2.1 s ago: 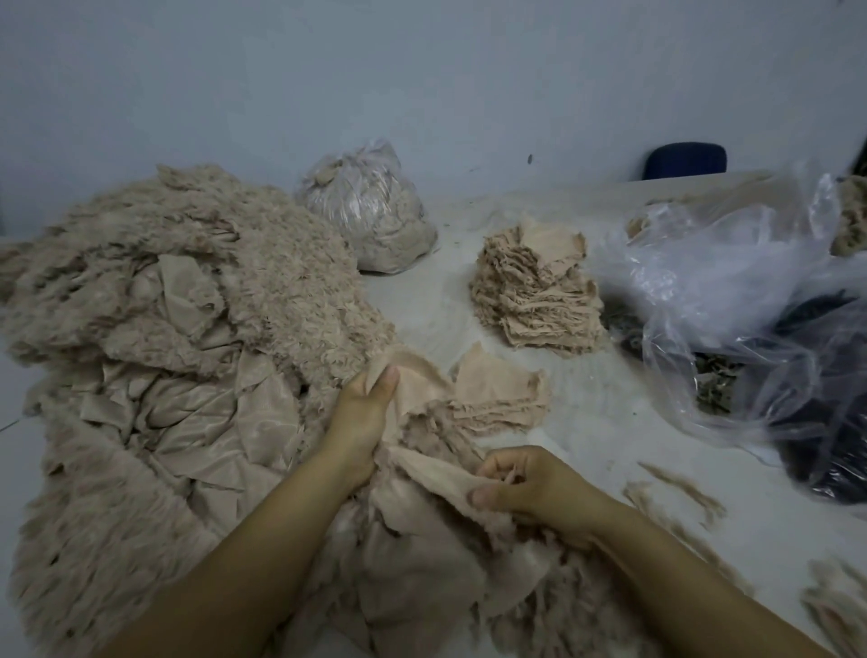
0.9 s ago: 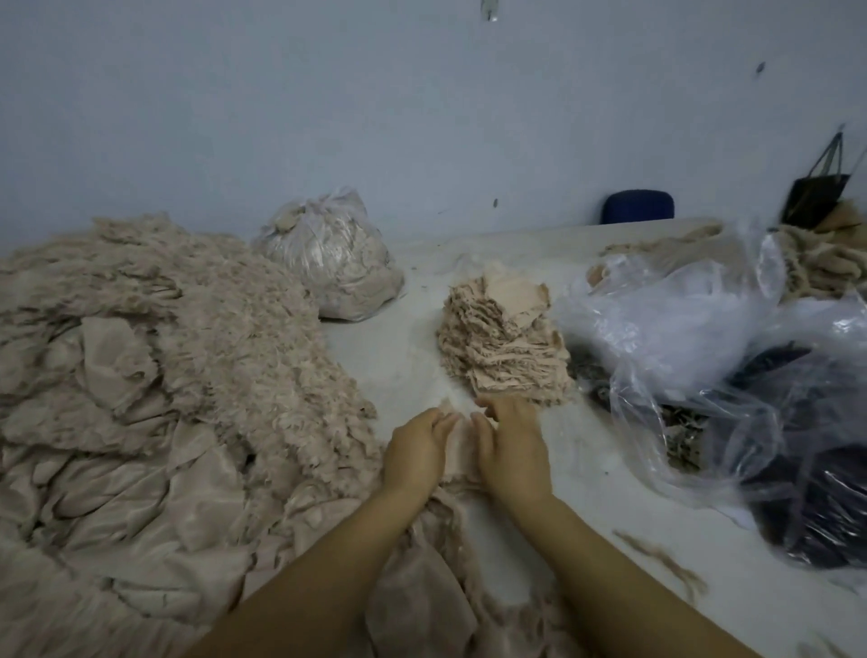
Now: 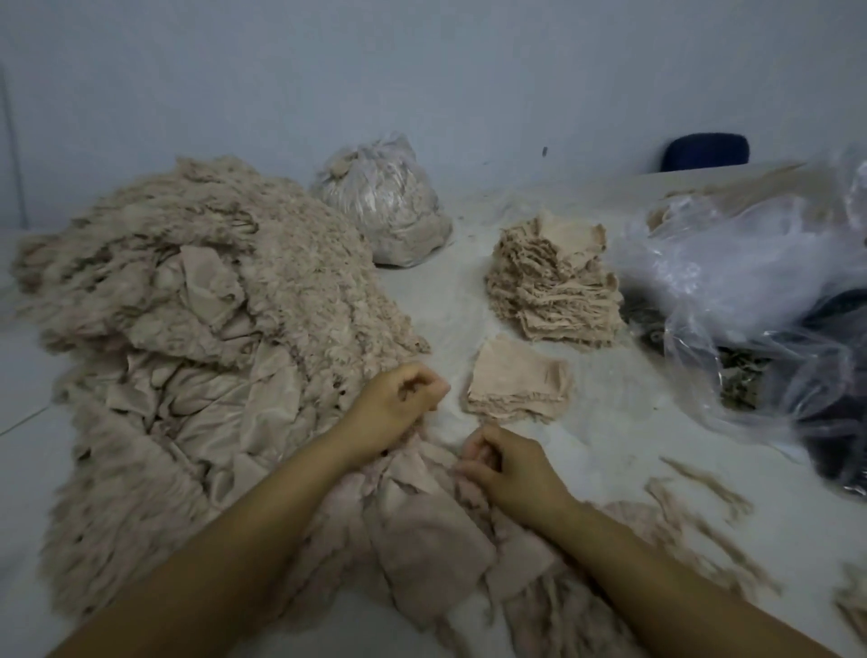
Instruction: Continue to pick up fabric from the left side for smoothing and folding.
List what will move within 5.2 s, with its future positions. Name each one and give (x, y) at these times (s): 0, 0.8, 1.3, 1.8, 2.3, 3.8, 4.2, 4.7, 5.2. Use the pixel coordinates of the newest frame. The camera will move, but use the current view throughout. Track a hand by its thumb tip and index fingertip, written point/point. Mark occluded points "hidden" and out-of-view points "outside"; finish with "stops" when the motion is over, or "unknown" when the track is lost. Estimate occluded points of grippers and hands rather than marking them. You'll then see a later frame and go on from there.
large beige faux-fur fabric sheet: (244, 387) (232, 386) (241, 380) (243, 378) (238, 384) (249, 365) (254, 357) (254, 357) (251, 368)
beige cut fabric piece: (433, 543) (466, 465) (463, 452) (492, 444) (474, 437) (531, 366) (520, 349) (507, 334) (516, 343)
left hand: (450, 386)/(447, 396) (448, 395)/(443, 420) (406, 377)/(418, 391) (479, 395)/(482, 413) (476, 388)/(468, 409) (432, 348)/(438, 372) (496, 373)/(490, 405) (482, 323)/(466, 314) (434, 474)/(450, 453)
right hand: (451, 463)/(465, 463) (469, 431)/(470, 435) (499, 439)/(494, 452) (516, 407)/(498, 450) (545, 521)/(536, 485) (546, 325)/(556, 346) (535, 323)/(559, 332) (521, 312)/(538, 314) (465, 393)/(473, 395)

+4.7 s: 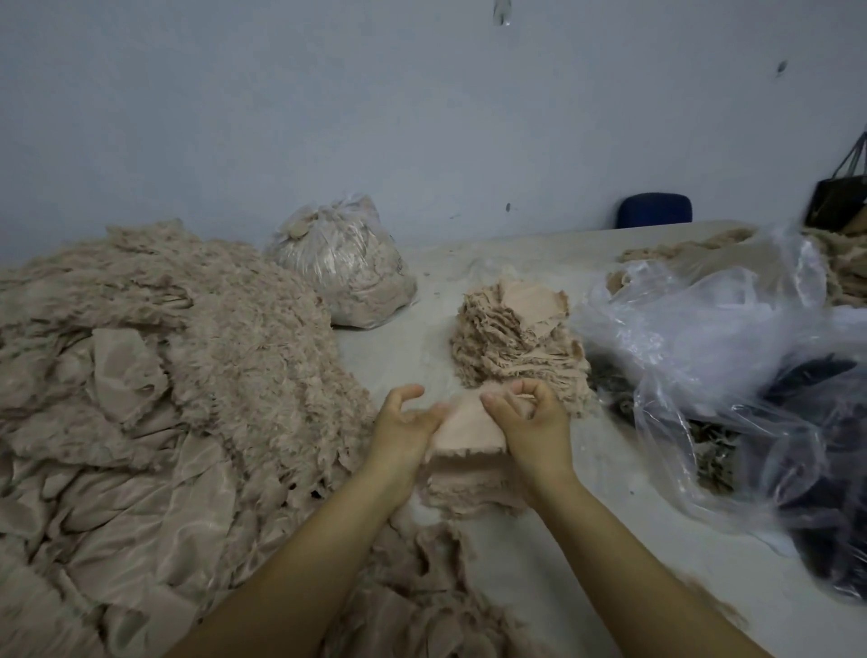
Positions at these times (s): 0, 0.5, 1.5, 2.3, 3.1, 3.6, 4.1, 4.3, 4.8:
large beige faux-fur fabric sheet: (176, 454) (165, 477) (151, 480) (164, 466) (164, 466) (164, 466) (141, 505) (149, 498) (151, 482)
beige cut fabric piece: (467, 427) (471, 472) (471, 472) hidden hidden hidden hidden hidden hidden
beige cut fabric piece: hidden (392, 645) (480, 541) (465, 516) (443, 452) (480, 455) (490, 464) stops
beige cut fabric piece: hidden hidden hidden hidden hidden hidden (444, 540) (433, 581) (438, 572)
left hand: (443, 402)/(427, 391) (383, 611)/(404, 576) (369, 450)/(366, 478) (473, 452)/(457, 479) (444, 396)/(446, 421) (426, 505)/(413, 510) (399, 587)/(371, 592) (392, 544)/(408, 568) (420, 499)/(402, 535)
right hand: (485, 392)/(503, 395) (423, 495)/(432, 498) (483, 456)/(489, 487) (470, 430)/(449, 453) (472, 458)/(454, 476) (484, 446)/(503, 428) (488, 478)/(491, 516) (437, 512)/(448, 535) (416, 561)/(448, 568)

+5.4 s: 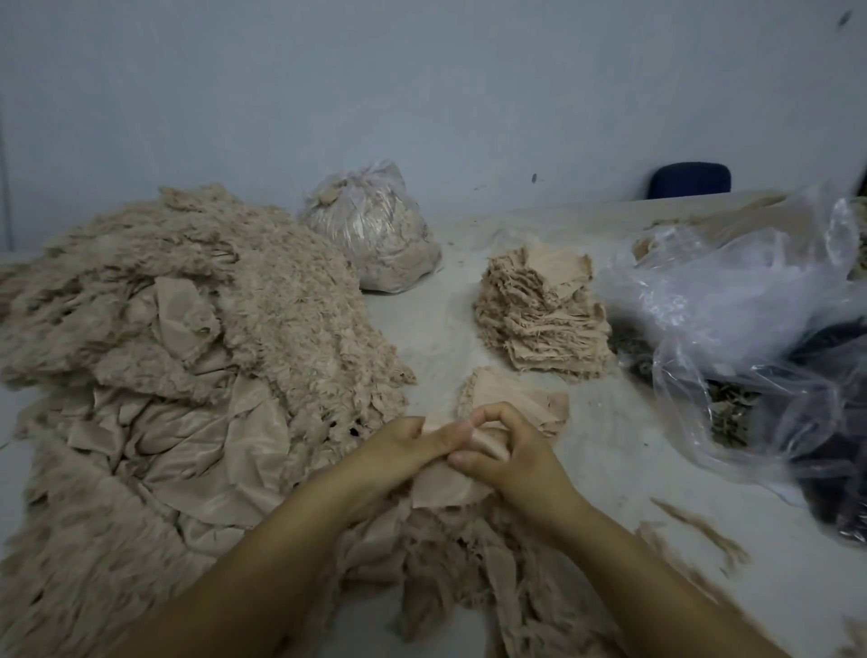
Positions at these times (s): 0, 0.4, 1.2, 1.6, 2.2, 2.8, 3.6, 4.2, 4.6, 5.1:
large beige faux-fur fabric sheet: (217, 407) (224, 406) (229, 395) (215, 409) (207, 434) (202, 448) (202, 447) (213, 428) stops
beige cut fabric piece: (454, 472) (427, 435) (513, 405) stops
beige cut fabric piece: hidden hidden hidden hidden hidden (450, 624) (483, 516) (461, 480) (465, 468) (467, 459)
left hand: (471, 424)/(472, 451) (435, 392)/(441, 387) (444, 511)/(453, 484) (433, 448)/(425, 464) (373, 564)/(394, 572) (395, 546)/(428, 542) (448, 530)/(447, 486) (447, 436)/(455, 440) (446, 403)/(458, 419) (426, 401)/(438, 404)
right hand: (444, 458)/(462, 431) (504, 440)/(481, 476) (429, 505)/(452, 496) (496, 441)/(503, 463) (494, 496)/(511, 496) (427, 587)/(445, 570) (480, 480)/(490, 482) (469, 479)/(499, 483) (469, 463)/(449, 457) (490, 410)/(487, 434)

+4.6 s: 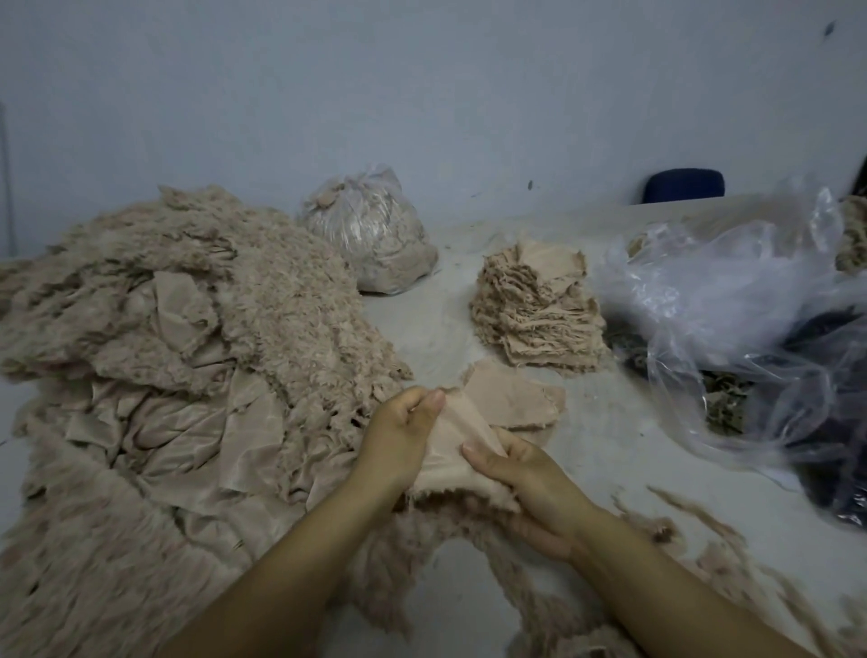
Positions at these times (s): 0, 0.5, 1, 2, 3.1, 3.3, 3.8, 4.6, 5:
large beige faux-fur fabric sheet: (210, 414) (210, 414) (210, 407) (221, 399) (217, 403) (217, 403) (205, 421) (218, 403) (221, 402)
beige cut fabric piece: (458, 450) (460, 442) (458, 423) (499, 399) (497, 395) (499, 387) (505, 393) stops
left hand: (440, 391)/(452, 407) (420, 389)/(432, 394) (419, 393)/(436, 393) (393, 371)/(402, 417) (456, 381)/(454, 397) (437, 415)/(440, 428) (423, 530)/(433, 527) (487, 460)/(471, 422) (473, 450)/(465, 459)
right hand: (462, 446)/(444, 444) (483, 395)/(481, 418) (474, 374)/(469, 394) (504, 341)/(503, 359) (479, 409)/(475, 387) (477, 408)/(474, 381) (438, 555)/(444, 495) (481, 402)/(452, 431) (469, 411)/(461, 434)

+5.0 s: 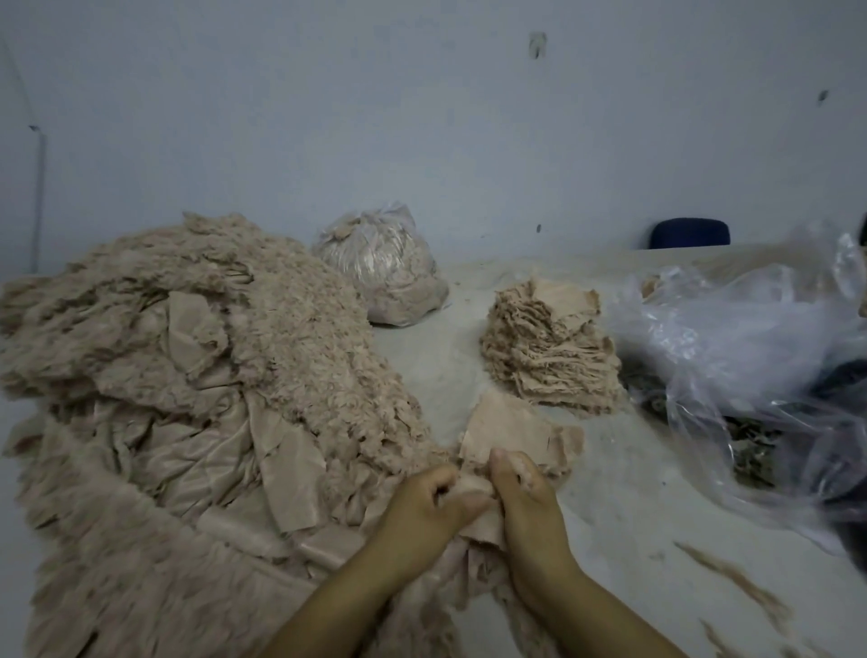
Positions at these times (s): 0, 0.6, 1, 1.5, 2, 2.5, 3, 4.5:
large beige faux-fur fabric sheet: (224, 427) (221, 428) (220, 431) (217, 442) (218, 430) (213, 431) (230, 418) (215, 447)
beige cut fabric piece: (474, 505) (451, 510) (432, 487) (399, 467) (442, 508) (427, 484) (479, 440) (518, 433)
left hand: (486, 492)/(477, 501) (435, 452)/(453, 463) (401, 424)/(422, 434) (368, 415)/(387, 414) (470, 447)/(456, 461) (375, 411)/(391, 433) (434, 365)/(444, 397) (410, 575)/(400, 584)
right hand: (482, 449)/(472, 473) (478, 467)/(480, 491) (478, 460)/(476, 501) (446, 512)/(464, 560) (447, 502)/(453, 489) (482, 475)/(483, 478) (488, 406)/(490, 425) (477, 478)/(491, 497)

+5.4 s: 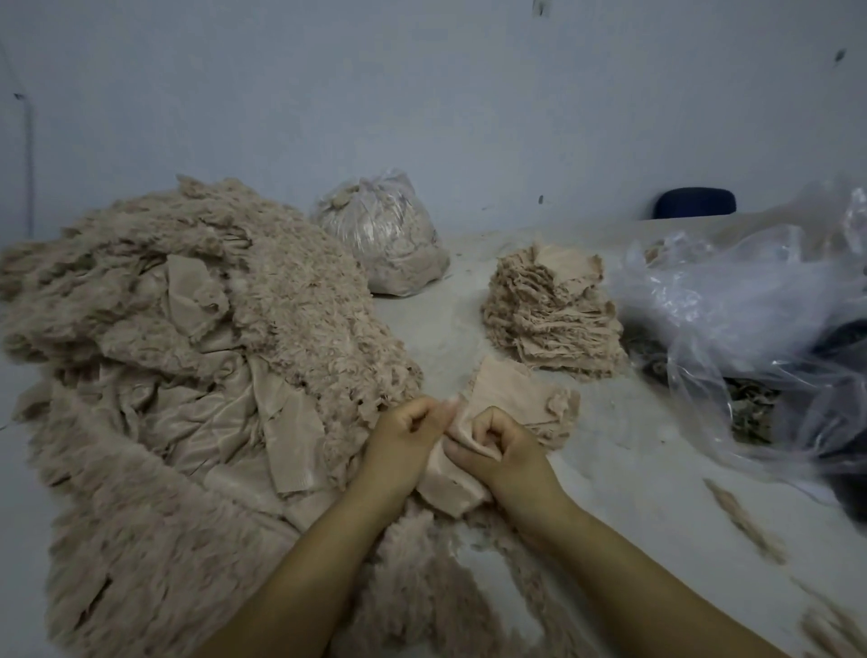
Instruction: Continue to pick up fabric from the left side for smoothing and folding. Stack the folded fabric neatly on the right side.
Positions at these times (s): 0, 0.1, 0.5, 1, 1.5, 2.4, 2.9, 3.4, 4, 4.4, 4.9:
large beige faux-fur fabric sheet: (224, 400) (224, 400) (224, 400) (221, 396) (218, 401) (249, 383) (221, 398) (225, 384) (226, 391) (227, 393) (219, 394)
beige cut fabric piece: (454, 468) (440, 446) (434, 437) (432, 445) (431, 437) (515, 396) (521, 393) stops
beige cut fabric piece: hidden hidden hidden hidden hidden hidden (433, 481) (505, 446) (488, 443) (463, 434) (441, 425)
left hand: (451, 395)/(455, 426) (425, 386)/(438, 404) (425, 383)/(447, 389) (416, 376)/(431, 391) (395, 361)/(424, 375) (477, 372)/(469, 372) (437, 444)/(419, 473) (396, 427)/(394, 452) (457, 398)/(464, 396) (426, 389)/(430, 387) (415, 387)/(426, 381)
right hand: (443, 444)/(479, 444) (449, 431)/(477, 427) (481, 412)/(470, 406) (505, 403)/(502, 439) (466, 437)/(479, 466) (539, 381)/(549, 374) (450, 447)/(462, 473) (520, 396)/(511, 432) (489, 432)/(478, 439) (476, 432)/(485, 430) (461, 489)/(476, 397)

